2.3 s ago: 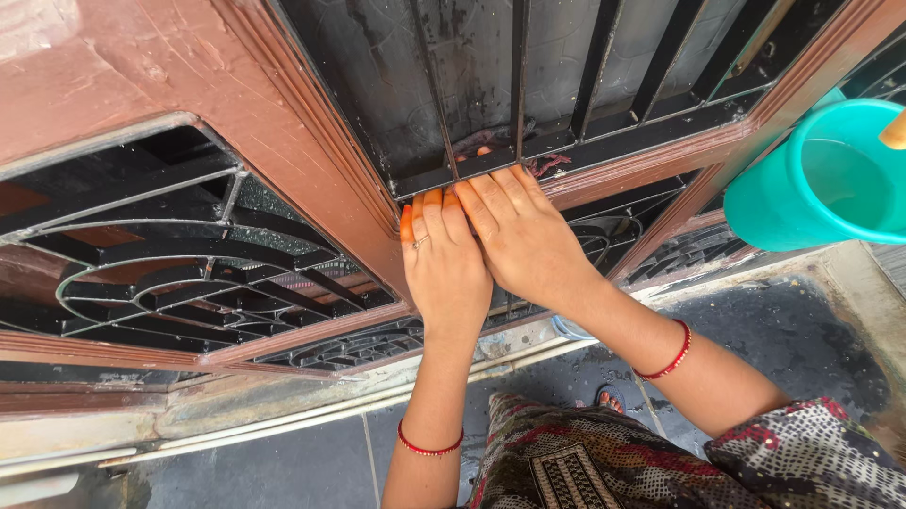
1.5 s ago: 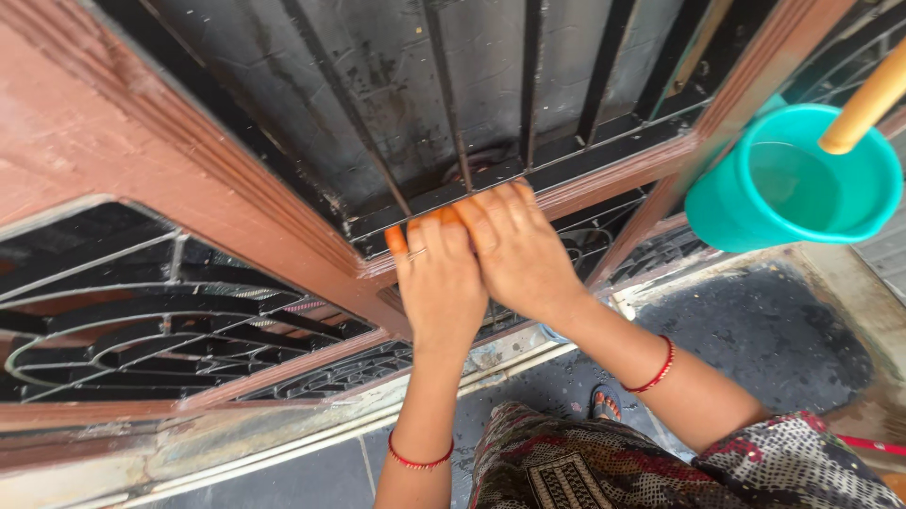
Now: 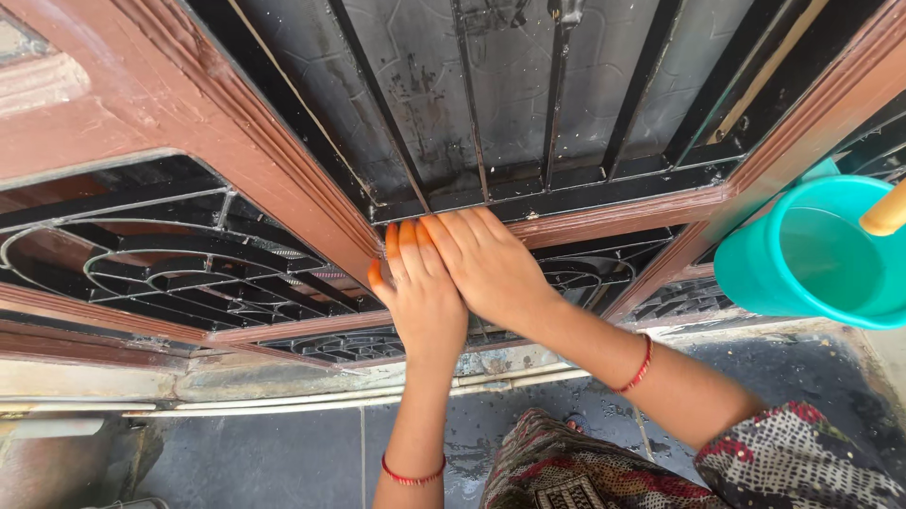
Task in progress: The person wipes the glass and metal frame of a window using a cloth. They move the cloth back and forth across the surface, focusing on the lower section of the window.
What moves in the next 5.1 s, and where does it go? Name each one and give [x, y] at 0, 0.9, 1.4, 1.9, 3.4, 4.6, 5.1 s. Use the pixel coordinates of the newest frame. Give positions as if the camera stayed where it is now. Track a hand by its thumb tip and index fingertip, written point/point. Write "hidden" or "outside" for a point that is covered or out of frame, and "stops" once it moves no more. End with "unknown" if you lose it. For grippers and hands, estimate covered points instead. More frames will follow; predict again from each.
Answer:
maroon cloth: hidden hidden [547, 201] [615, 237] [398, 202] [309, 43] [398, 206]
left hand: [440, 262]/[418, 222] [615, 245]/[607, 199] [524, 262]/[508, 225] [606, 256]/[593, 216] [401, 244]/[379, 162] [346, 114]/[288, 24] [408, 239]/[390, 200]
right hand: [444, 262]/[429, 215] [620, 244]/[627, 200] [531, 265]/[531, 221] [622, 257]/[628, 217] [412, 226]/[405, 156] [355, 109]/[346, 11] [422, 244]/[419, 190]

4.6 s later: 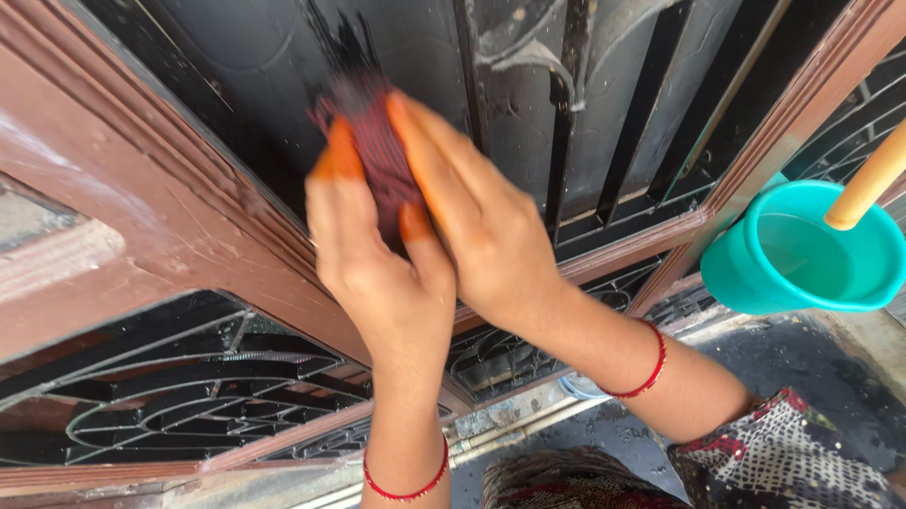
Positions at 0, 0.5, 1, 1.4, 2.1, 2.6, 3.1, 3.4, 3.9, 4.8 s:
maroon cloth: [374, 148] [432, 270] [476, 251] [459, 132] [499, 266] [548, 251] [567, 158] [560, 232] [605, 256] [698, 49]
left hand: [406, 201]/[359, 137] [446, 299]/[423, 267] [493, 268]/[484, 233] [483, 185]/[457, 127] [508, 295]/[486, 257] [570, 284]/[531, 237] [569, 215]/[547, 152] [561, 260]/[534, 216] [613, 284]/[600, 242] [693, 111]/[674, 58]
right hand: [414, 195]/[411, 118] [460, 301]/[453, 252] [490, 275]/[496, 225] [494, 176]/[504, 104] [523, 292]/[520, 248] [580, 286]/[580, 233] [599, 200]/[611, 126] [586, 253]/[585, 198] [632, 274]/[642, 236] [709, 98]/[769, 13]

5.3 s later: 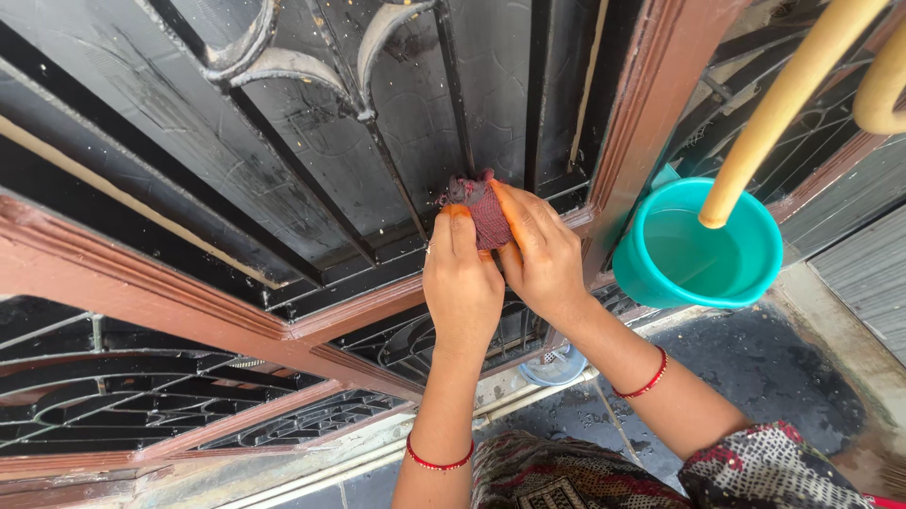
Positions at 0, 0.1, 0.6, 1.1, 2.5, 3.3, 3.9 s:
maroon cloth: [478, 212] [479, 222] [539, 179] outside [508, 214] [298, 312] [323, 346]
left hand: [481, 243]/[469, 209] [479, 250]/[468, 212] [551, 208]/[528, 174] [540, 63]/[524, 3] [506, 249]/[497, 218] [310, 351]/[294, 324] [337, 374]/[316, 347]
right hand: [503, 237]/[498, 189] [517, 241]/[505, 193] [559, 193]/[552, 140] [566, 41]/outside [513, 236]/[517, 201] [308, 332]/[299, 303] [341, 360]/[333, 341]

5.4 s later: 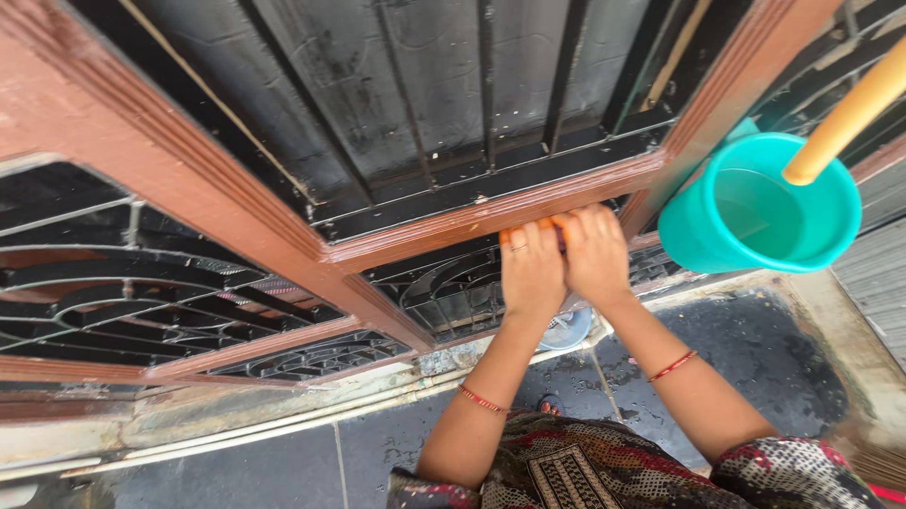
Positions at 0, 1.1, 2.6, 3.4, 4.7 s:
maroon cloth: [559, 238] [433, 282] [396, 297] [411, 298] [474, 292]
left hand: [558, 249]/[541, 212] [462, 340]/[412, 311] [410, 322]/[397, 306] [422, 330]/[411, 301] [462, 312]/[461, 289]
right hand: [554, 240]/[555, 215] [438, 311]/[419, 301] [412, 317]/[403, 292] [426, 322]/[411, 304] [498, 308]/[488, 281]

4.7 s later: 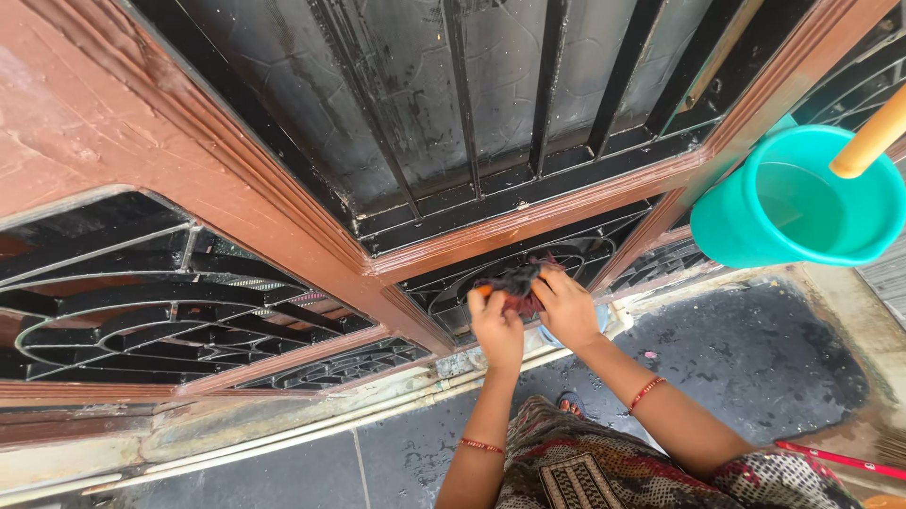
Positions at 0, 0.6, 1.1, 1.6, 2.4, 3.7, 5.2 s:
maroon cloth: [518, 291] [532, 277] [559, 287] [565, 253] [565, 250] [574, 274] [439, 291]
left hand: [507, 312]/[505, 289] [526, 285]/[520, 273] [562, 318]/[553, 281] [566, 278]/[563, 260] [562, 278]/[556, 250] [562, 302]/[566, 291] [439, 305]/[434, 299]
right hand: [542, 306]/[531, 280] [538, 285]/[537, 278] [578, 307]/[566, 275] [557, 284]/[565, 256] [566, 266]/[565, 244] [554, 306]/[565, 274] [454, 312]/[451, 278]

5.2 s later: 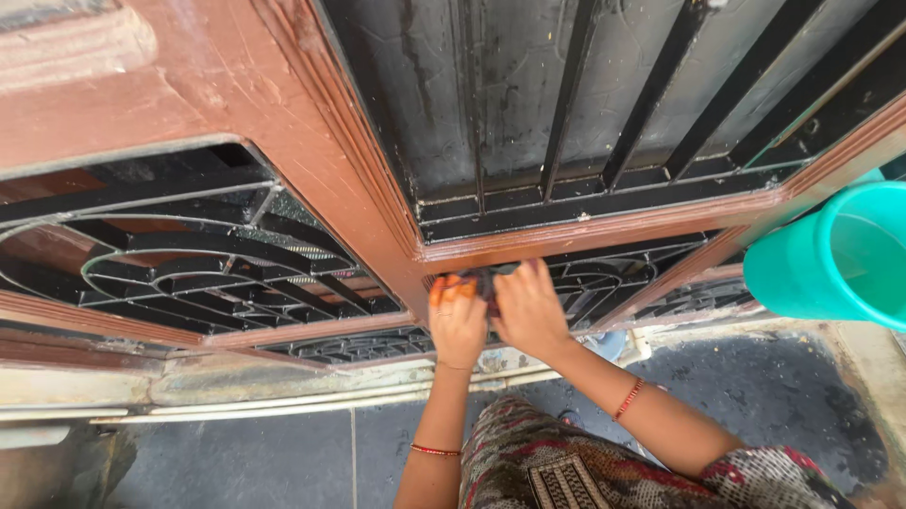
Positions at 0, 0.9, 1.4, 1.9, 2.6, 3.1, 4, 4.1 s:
maroon cloth: [483, 288] [646, 249] [521, 285] [457, 252] [670, 239] [616, 231] [294, 274] [287, 268]
left hand: [482, 302]/[477, 295] [639, 270]/[641, 238] [515, 303]/[513, 283] [465, 271]/[454, 245] [661, 239]/[650, 198] [607, 245]/[604, 200] [294, 302]/[286, 281] [285, 297]/[280, 277]
right hand: [494, 311]/[498, 277] [643, 250]/[659, 220] [534, 303]/[530, 280] [468, 265]/[462, 227] [664, 229]/[670, 189] [612, 234]/[626, 200] [304, 294]/[300, 265] [298, 292]/[295, 266]

